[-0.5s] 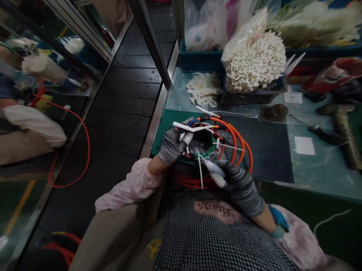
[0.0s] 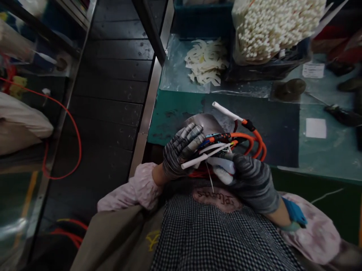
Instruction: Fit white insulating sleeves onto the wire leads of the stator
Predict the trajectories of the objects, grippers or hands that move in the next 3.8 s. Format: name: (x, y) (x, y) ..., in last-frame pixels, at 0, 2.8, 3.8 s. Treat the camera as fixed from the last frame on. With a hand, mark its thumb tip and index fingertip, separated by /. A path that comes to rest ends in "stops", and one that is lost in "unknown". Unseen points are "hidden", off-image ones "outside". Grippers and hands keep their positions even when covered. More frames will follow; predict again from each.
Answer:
stator with orange cables and white-sleeved leads: (205, 137) (230, 127) (223, 131)
small white glue bottle: (222, 164) hidden (313, 77)
left hand: (205, 162)/(207, 135) (243, 113)/(231, 107) (226, 138)/(227, 101)

